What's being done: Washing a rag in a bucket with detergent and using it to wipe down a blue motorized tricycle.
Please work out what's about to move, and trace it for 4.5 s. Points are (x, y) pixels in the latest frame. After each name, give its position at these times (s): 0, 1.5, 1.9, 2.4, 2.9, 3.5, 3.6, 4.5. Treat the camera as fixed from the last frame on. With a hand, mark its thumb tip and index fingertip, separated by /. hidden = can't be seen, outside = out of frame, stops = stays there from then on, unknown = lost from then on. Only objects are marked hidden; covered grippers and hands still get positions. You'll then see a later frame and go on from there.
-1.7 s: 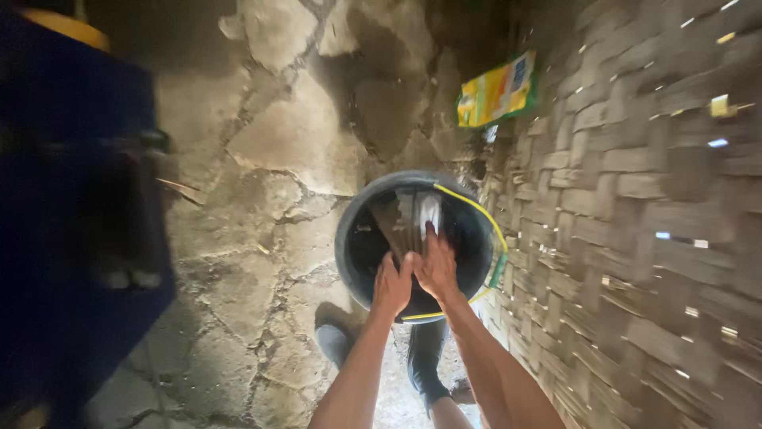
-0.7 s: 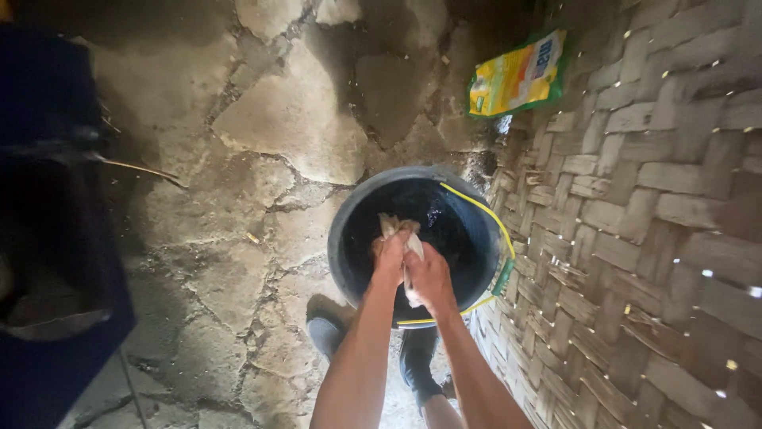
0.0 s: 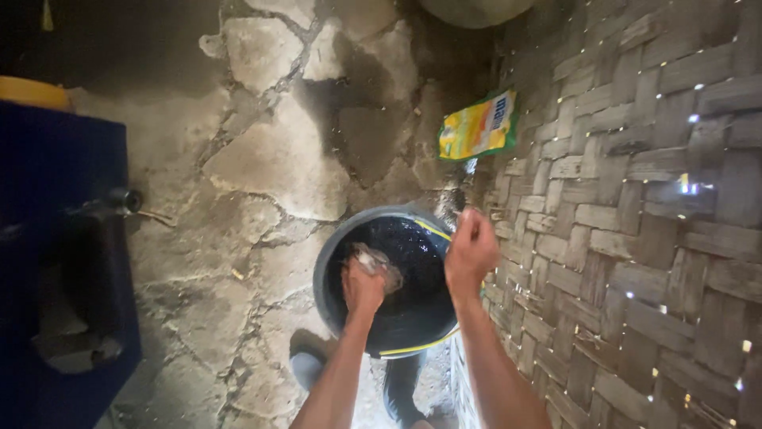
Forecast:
beige cloth rag: (376, 267) (372, 344) stops
yellow and green detergent pouch: (479, 127) (483, 260) (443, 346) (438, 383) (445, 403) (442, 419) (441, 423) outside
left hand: (382, 266)/(356, 254) (436, 271)/(403, 234) (427, 361)/(410, 344) (409, 384)/(411, 377) (421, 399)/(422, 389) (422, 405)/(424, 400) (420, 405)/(421, 401) (422, 423)/(425, 415)
right hand: (468, 213)/(467, 213) (531, 282)/(529, 260) (505, 333)/(481, 313) (436, 393)/(439, 365) (443, 410)/(442, 382) outside/(441, 399) outside/(442, 403) (468, 409)/(461, 394)

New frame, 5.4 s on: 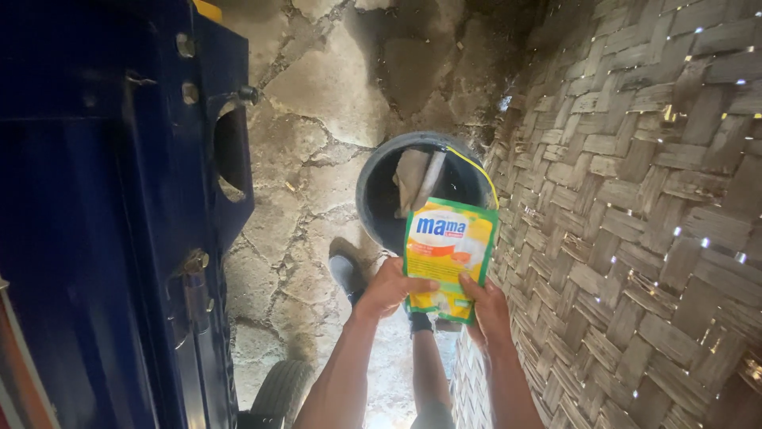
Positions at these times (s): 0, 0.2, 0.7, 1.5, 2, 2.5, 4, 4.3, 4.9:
yellow and green detergent pouch: (449, 257) (449, 254) (448, 253) (452, 262) (453, 268) (453, 274) (452, 261) (449, 262) (451, 270)
left hand: (434, 286)/(438, 266) (433, 279)/(436, 262) (436, 269)/(434, 256) (432, 255)/(431, 262) (430, 248)/(430, 250) (433, 246)/(436, 248) (443, 280)/(441, 259) (436, 254)/(435, 250) (441, 268)/(442, 258)
right hand: (464, 276)/(458, 268) (447, 285)/(451, 268) (439, 287)/(440, 275) (447, 296)/(444, 284) (448, 303)/(445, 291) (449, 309)/(447, 298) (448, 296)/(448, 286) (443, 294)/(442, 283) (464, 272)/(459, 270)

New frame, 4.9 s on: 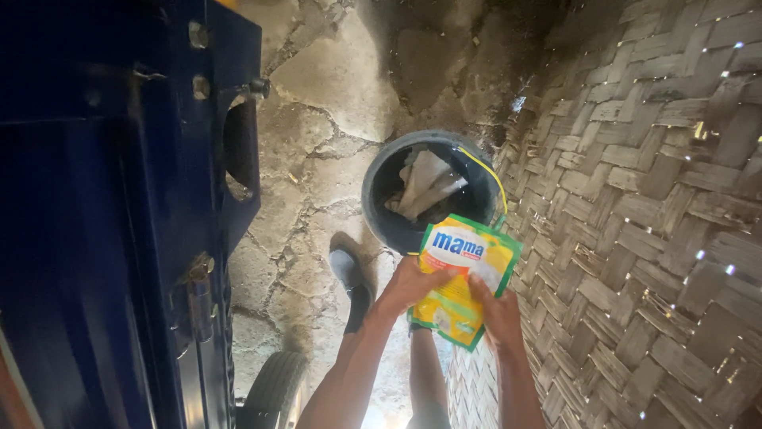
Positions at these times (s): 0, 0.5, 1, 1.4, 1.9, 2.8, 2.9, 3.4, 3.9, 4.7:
yellow and green detergent pouch: (462, 278) (447, 266) (436, 272) (436, 280) (430, 285) (434, 306) (434, 309) (435, 314) (434, 309) (433, 320)
left hand: (454, 274)/(454, 264) (442, 262)/(435, 271) (437, 271)/(436, 265) (435, 276)/(440, 268) (425, 281)/(426, 279) (428, 299)/(426, 303) (428, 301)/(427, 304) (430, 307)/(428, 309) (427, 301)/(425, 302) (431, 313)/(430, 314)
right hand: (474, 280)/(468, 277) (453, 292)/(460, 260) (451, 293)/(455, 270) (444, 273)/(432, 270) (419, 260)/(412, 265) (427, 264)/(421, 282) (426, 267)/(421, 283) (428, 265)/(420, 281) (425, 288)/(417, 283) (437, 269)/(425, 275)

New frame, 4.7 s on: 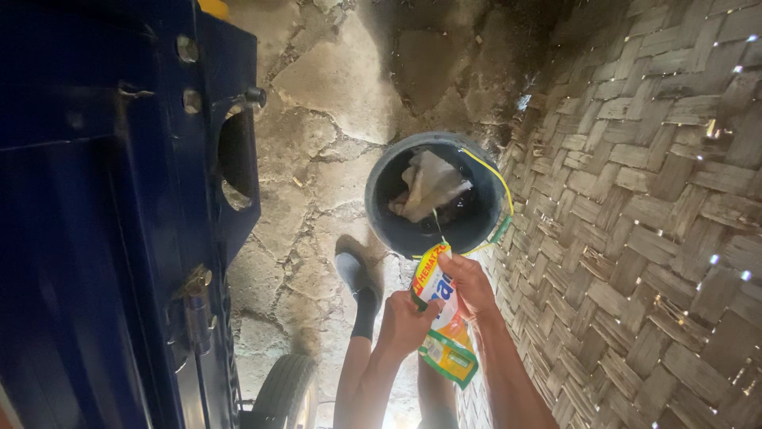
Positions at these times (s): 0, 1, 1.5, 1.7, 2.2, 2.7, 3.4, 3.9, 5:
beige cloth rag: (430, 186) (430, 186) (430, 186) (430, 186) (430, 186) (430, 186) (430, 186) (471, 110) (418, 157)
yellow and green detergent pouch: (442, 310) (437, 259) (472, 218) (477, 202) (498, 176) (541, 65) (540, 34) (544, 5) (544, 5)
left hand: (439, 303)/(439, 303) (438, 270)/(429, 245) (448, 241)/(451, 204) (459, 229)/(457, 185) (450, 165)/(452, 142) (490, 156)/(484, 130) (471, 137)/(466, 120) (432, 163)/(427, 149) (401, 167)/(398, 168)
right hand: (444, 257)/(432, 264) (452, 273)/(457, 251) (459, 244)/(461, 221) (479, 229)/(478, 215) (537, 215)/(533, 201) (548, 109)/(553, 93) (547, 74)/(556, 62) (468, 149)/(472, 139) (412, 182)/(417, 168)

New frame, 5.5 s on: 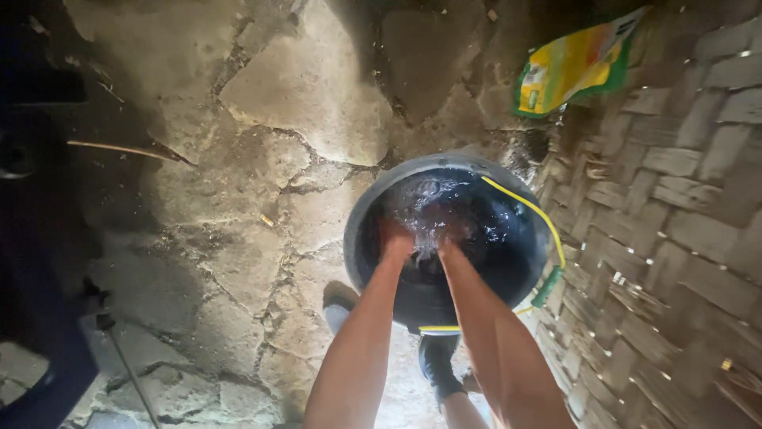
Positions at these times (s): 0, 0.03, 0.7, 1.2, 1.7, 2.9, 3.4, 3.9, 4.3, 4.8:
beige cloth rag: (423, 226) (425, 226) (416, 241) (414, 215) (412, 233) (411, 224) (407, 279) (409, 285) (410, 289) (420, 306)
left hand: (407, 226)/(403, 223) (408, 225)/(404, 222) (400, 211)/(399, 215) (404, 217)/(400, 216) (421, 224)/(417, 219) (407, 214)/(402, 222) (421, 249)/(434, 270) (444, 274)/(439, 293) (441, 295)/(439, 308) (453, 284)/(437, 291)
right hand: (420, 225)/(421, 227) (418, 224)/(419, 225) (437, 223)/(429, 235) (443, 209)/(447, 205) (423, 244)/(424, 233) (440, 220)/(443, 223) (436, 263)/(438, 255) (463, 251)/(449, 247) (442, 246)/(439, 252) (473, 256)/(453, 251)

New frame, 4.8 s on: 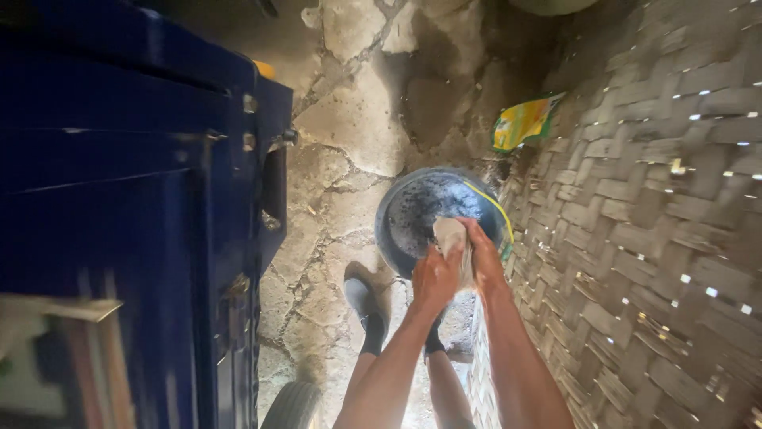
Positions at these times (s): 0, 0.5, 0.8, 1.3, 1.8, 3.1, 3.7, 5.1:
beige cloth rag: (452, 244) (469, 281) (461, 265) (460, 270) (452, 267) outside hidden hidden
left hand: (458, 245)/(443, 255) (487, 293)/(486, 281) (480, 286)/(472, 296) (473, 299)/(461, 300) (461, 288)/(448, 280) outside unknown
right hand: (473, 221)/(454, 219) (472, 237)/(460, 227) (455, 224)/(451, 234) (447, 240)/(448, 248) (455, 236)/(459, 244) outside unknown

